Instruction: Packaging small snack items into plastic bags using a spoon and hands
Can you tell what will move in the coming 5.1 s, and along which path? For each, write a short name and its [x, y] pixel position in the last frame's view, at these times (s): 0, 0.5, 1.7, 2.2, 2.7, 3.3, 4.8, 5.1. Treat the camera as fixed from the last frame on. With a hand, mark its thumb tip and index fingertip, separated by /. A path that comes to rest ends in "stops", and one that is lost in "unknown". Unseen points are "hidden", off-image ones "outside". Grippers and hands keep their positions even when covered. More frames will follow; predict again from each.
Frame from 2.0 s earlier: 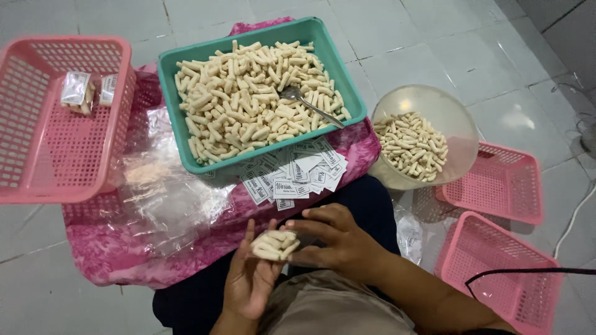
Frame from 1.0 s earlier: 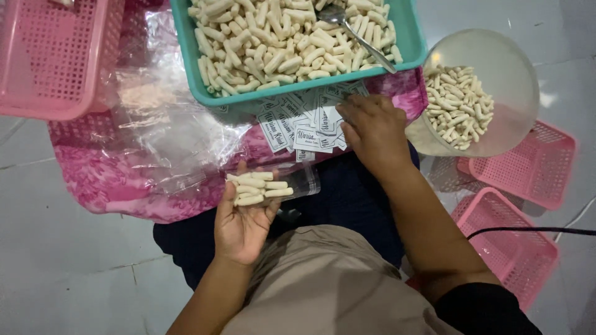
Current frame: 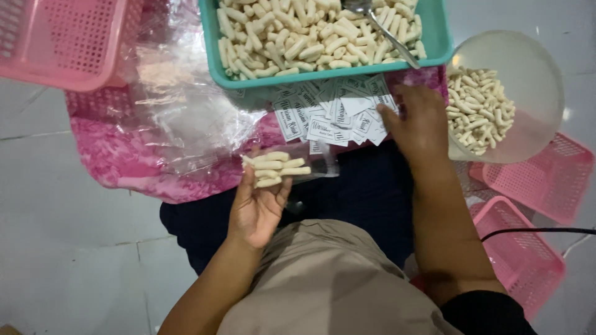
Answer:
small clear plastic bag of snack sticks: [285, 167] [288, 170] [284, 170] [300, 185] [325, 195] [271, 172] [303, 188] [303, 186]
white printed paper label: [387, 104] [392, 98] [329, 175] [335, 192] [356, 198] [367, 174] [337, 183] [344, 171]
left hand: [245, 166]/[260, 150] [254, 167]/[268, 153] [267, 174]/[270, 153] [278, 181]/[287, 176] [299, 224]/[298, 168] [250, 182]/[261, 168] [289, 199]/[291, 181] [288, 197]/[290, 179]
right hand: [378, 110]/[396, 93] [407, 96]/[409, 93] [335, 171]/[336, 154] [336, 187]/[325, 176] [351, 181]/[350, 182] [362, 161]/[367, 137] [335, 187]/[325, 180] [354, 166]/[342, 161]

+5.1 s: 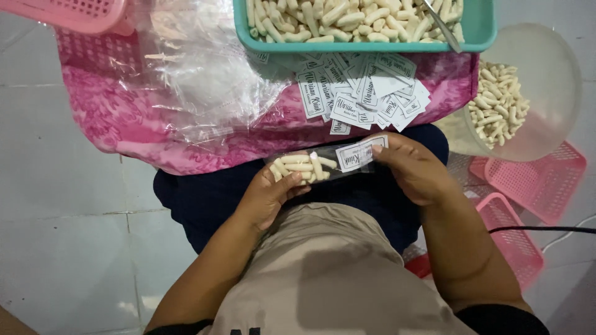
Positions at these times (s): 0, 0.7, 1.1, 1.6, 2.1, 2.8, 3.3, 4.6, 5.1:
small clear plastic bag of snack sticks: [315, 165] [317, 165] [316, 165] [315, 168] [312, 169] [311, 170] [311, 171] [302, 164] [329, 172]
white printed paper label: [361, 154] [344, 166] [332, 169] [317, 171] [301, 175] [299, 174] [300, 175] [292, 170] [319, 179]
left hand: [298, 176]/[299, 157] [303, 175]/[303, 155] [299, 171]/[303, 156] [285, 160]/[305, 154] [302, 175]/[306, 156] [301, 177]/[305, 161] [303, 176]/[308, 159] [293, 173]/[301, 154] [290, 184]/[276, 140]
right hand: [374, 149]/[361, 143] [340, 175]/[336, 166] [339, 171]/[342, 161] [335, 173]/[339, 158] [329, 180]/[328, 164] [331, 184]/[327, 171] [330, 181]/[323, 170] [334, 181]/[347, 152] [364, 180]/[354, 175]

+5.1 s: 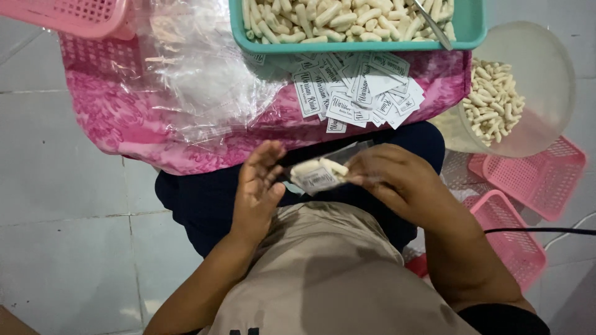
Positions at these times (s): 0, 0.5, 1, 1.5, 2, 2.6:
small clear plastic bag of snack sticks: [327, 171] [324, 175] [323, 180] [312, 171] [311, 168] [314, 174]
white printed paper label: [318, 179] [319, 189] [318, 193] [310, 182] [310, 180] [315, 184]
left hand: [288, 184]/[274, 141] [324, 185]/[319, 166] [326, 185]/[322, 171] [308, 165]/[311, 160] [295, 159]/[303, 154] [295, 161]/[279, 134]
right hand: [362, 179]/[351, 174] [350, 182]/[346, 170] [343, 184]/[343, 181] [350, 157]/[353, 129] [330, 161]/[330, 154] [328, 167]/[329, 157]

